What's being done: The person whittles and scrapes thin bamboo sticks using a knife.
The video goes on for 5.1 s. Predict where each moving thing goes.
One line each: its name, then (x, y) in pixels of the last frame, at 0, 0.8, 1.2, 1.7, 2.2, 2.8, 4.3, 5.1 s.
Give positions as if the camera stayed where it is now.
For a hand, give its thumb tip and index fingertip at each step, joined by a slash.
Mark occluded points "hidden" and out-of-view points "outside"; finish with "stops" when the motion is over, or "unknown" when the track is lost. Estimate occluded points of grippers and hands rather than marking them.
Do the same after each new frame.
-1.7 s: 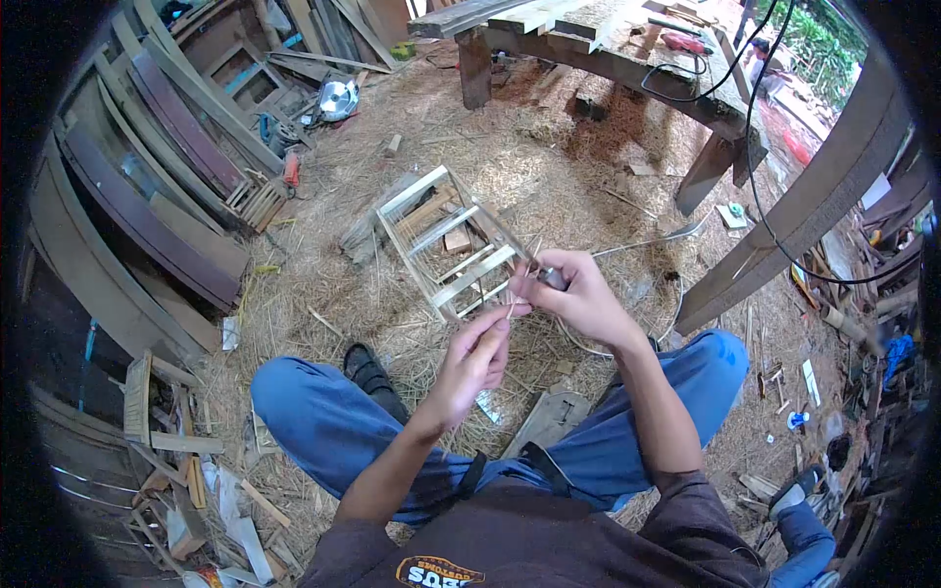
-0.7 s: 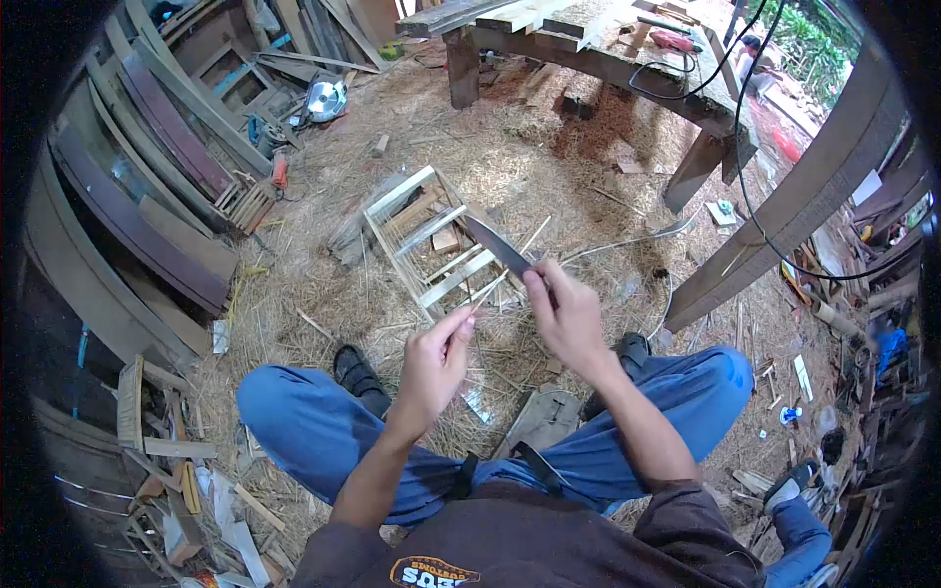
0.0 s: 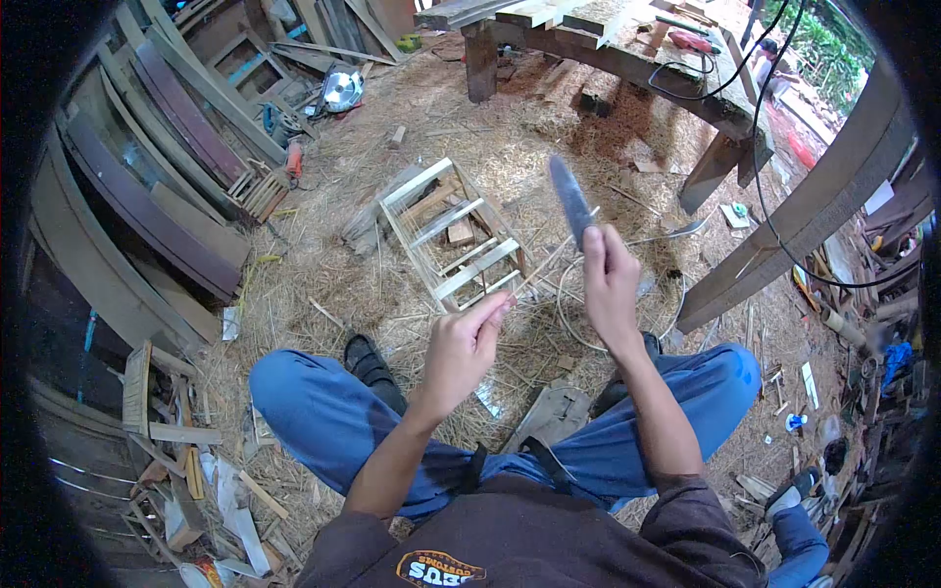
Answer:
knife with a dark handle: (575, 207) (570, 203) (547, 235) (570, 218) (575, 210) (568, 204) (515, 245) (561, 223)
thin bamboo stick: (554, 253) (541, 251) (541, 254) (544, 255) (541, 257) (532, 248) (536, 242) (554, 248)
left hand: (500, 311)/(505, 296) (493, 310)/(497, 293) (486, 314)/(492, 297) (490, 312)/(494, 294) (492, 310)/(497, 293) (483, 304)/(486, 287) (488, 300)/(487, 288) (475, 308)/(476, 295)
right hand: (588, 234)/(585, 248) (587, 225)/(582, 243) (570, 257)/(571, 275) (590, 234)/(584, 253) (593, 233)/(583, 250) (585, 225)/(581, 245) (534, 273)/(545, 281) (571, 236)/(567, 280)

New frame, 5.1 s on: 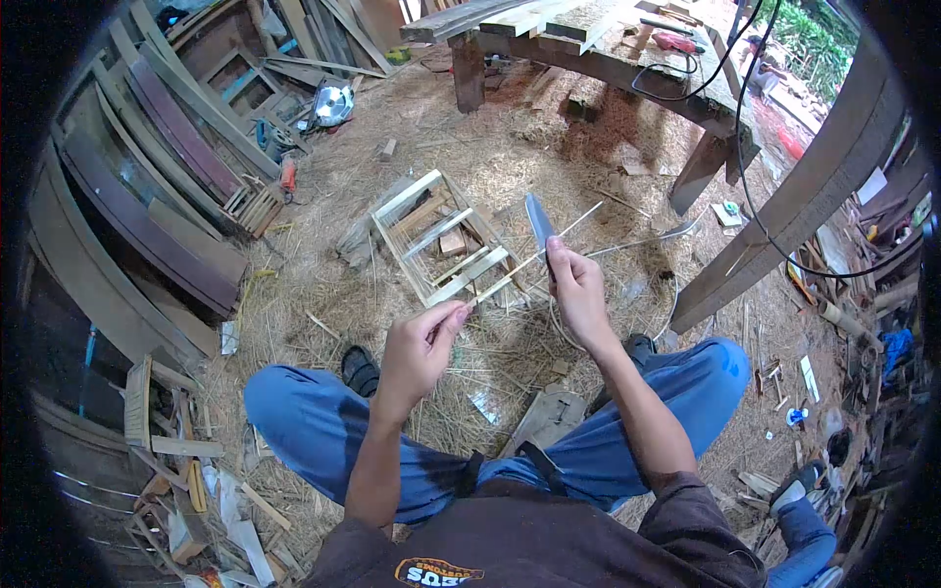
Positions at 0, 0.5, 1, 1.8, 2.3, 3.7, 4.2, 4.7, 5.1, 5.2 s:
knife with a dark handle: (543, 229) (559, 218) (469, 296) (554, 223) (576, 209) (536, 243) (549, 225) (560, 225) (597, 203) (606, 198)
right hand: (552, 242)/(551, 285) (572, 237)/(568, 264) (493, 310)/(501, 317) (569, 239)/(570, 258) (589, 229)/(579, 244) (554, 260)/(550, 274) (564, 247)/(555, 266) (570, 245)/(567, 265) (604, 226)/(595, 243) (617, 220)/(607, 238)

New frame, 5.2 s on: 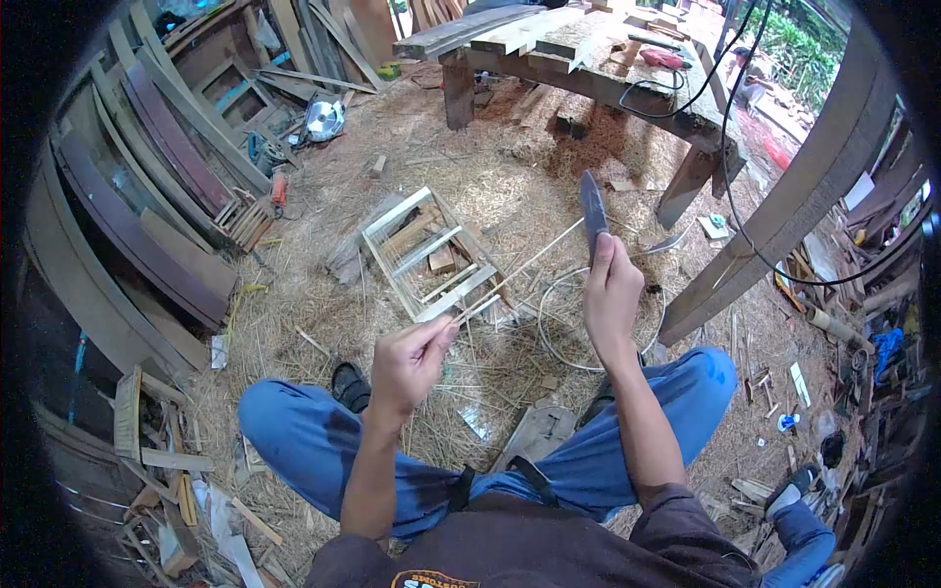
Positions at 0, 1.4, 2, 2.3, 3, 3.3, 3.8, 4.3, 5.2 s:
knife with a dark handle: (594, 216) (524, 252) (580, 223) (478, 286) (584, 221) (543, 240) (555, 232) (588, 224) (570, 227)
left hand: (451, 329)/(447, 317) (455, 328)/(451, 317) (464, 322)/(460, 312) (472, 324)/(471, 317) (466, 332)/(470, 325) (460, 336)/(464, 329) (456, 328)/(454, 322) (469, 332)/(470, 325) (471, 340)/(470, 335)
right hand: (604, 238)/(595, 255) (545, 271)/(538, 287) (588, 249)/(583, 259) (507, 297)/(511, 304) (586, 247)/(579, 253) (558, 257)/(555, 269) (565, 255)/(561, 265) (592, 249)/(590, 262) (579, 247)/(575, 267)

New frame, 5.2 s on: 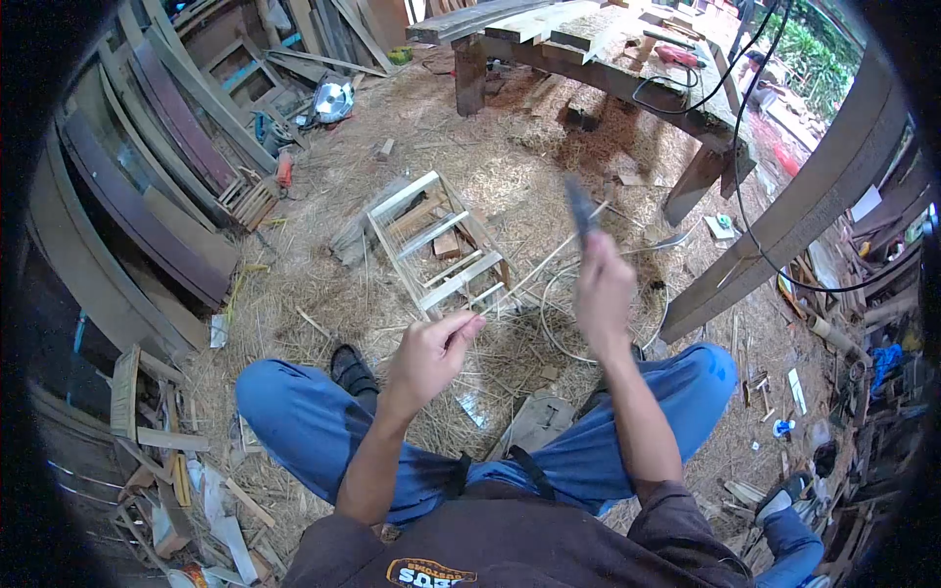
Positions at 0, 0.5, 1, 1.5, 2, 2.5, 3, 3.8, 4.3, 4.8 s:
knife with a dark handle: (581, 216) (548, 237) (499, 267) (529, 241) (578, 216) (590, 221) (539, 248) (552, 233) (518, 249) (486, 276)
thin bamboo stick: (547, 260) (545, 251) (543, 249) (534, 254) (540, 245) (560, 254) (556, 257) (550, 248) (544, 237) (555, 246)
left hand: (476, 325)/(475, 321) (477, 321)/(477, 316) (470, 311)/(469, 308) (470, 315)/(467, 311) (470, 310)/(469, 306) (489, 319)/(486, 316) (487, 321)/(486, 316) (484, 314)/(480, 312) (476, 320)/(483, 306) (475, 317)/(483, 300)
right hand: (589, 236)/(584, 256) (565, 256)/(564, 274) (522, 286)/(525, 290) (553, 258)/(553, 270) (593, 237)/(582, 250) (601, 240)/(593, 258) (561, 263)/(556, 273) (570, 252)/(562, 260) (546, 260)/(544, 270) (515, 286)/(522, 294)

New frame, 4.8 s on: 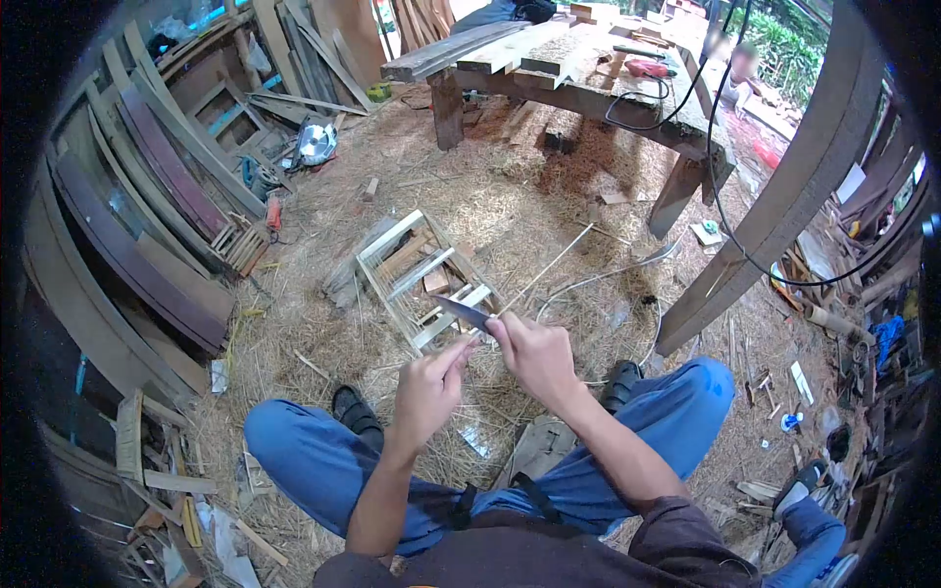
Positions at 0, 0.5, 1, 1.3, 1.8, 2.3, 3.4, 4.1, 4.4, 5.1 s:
knife with a dark handle: (470, 315) (501, 288) (530, 265) (522, 276) (499, 286) (560, 250) (476, 307) (561, 252) (504, 282) (515, 284)
right hand: (499, 322)/(507, 329) (527, 293)/(528, 300) (551, 279)/(549, 293) (539, 292)/(533, 302) (526, 298)/(523, 308) (570, 272)/(562, 284) (501, 319)/(505, 325) (575, 270)/(568, 279) (528, 298)/(525, 299) (528, 301)/(530, 312)

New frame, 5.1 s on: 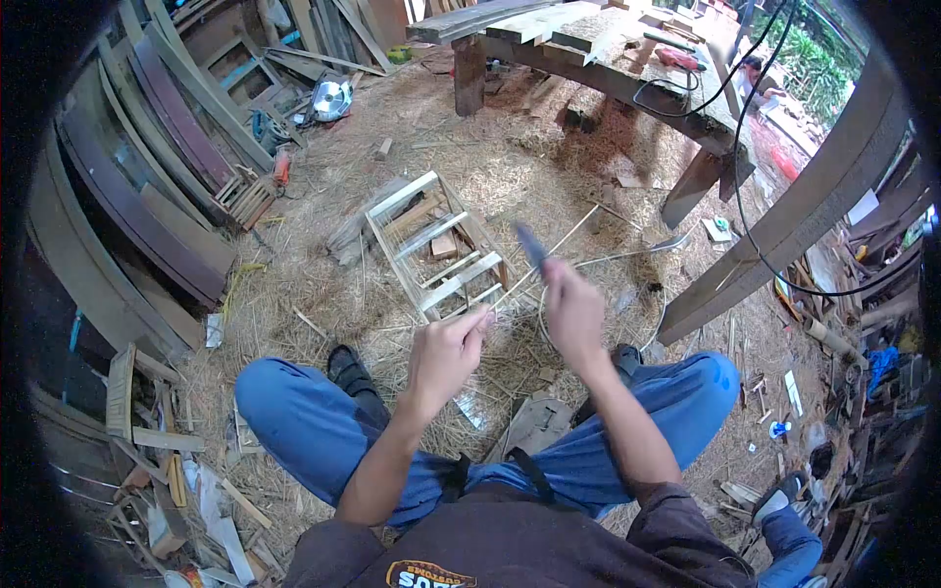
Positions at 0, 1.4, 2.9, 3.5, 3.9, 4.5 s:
knife with a dark handle: (535, 251) (545, 239) (512, 284) (500, 300) (537, 219) (495, 289)
thin bamboo stick: (547, 257) hidden (525, 209) (524, 235) (531, 254) (543, 219)
left hand: (486, 320)/(485, 308) (453, 201)/(465, 168) (491, 280)/(504, 291) (497, 303)/(504, 293) (504, 311)/(513, 319) (505, 289)/(511, 295)
right hand: (547, 270)/(547, 282) (539, 272)/(541, 286) (527, 303)/(509, 320) (520, 309)/(518, 287) (552, 238)/(557, 220) (519, 300)/(518, 269)

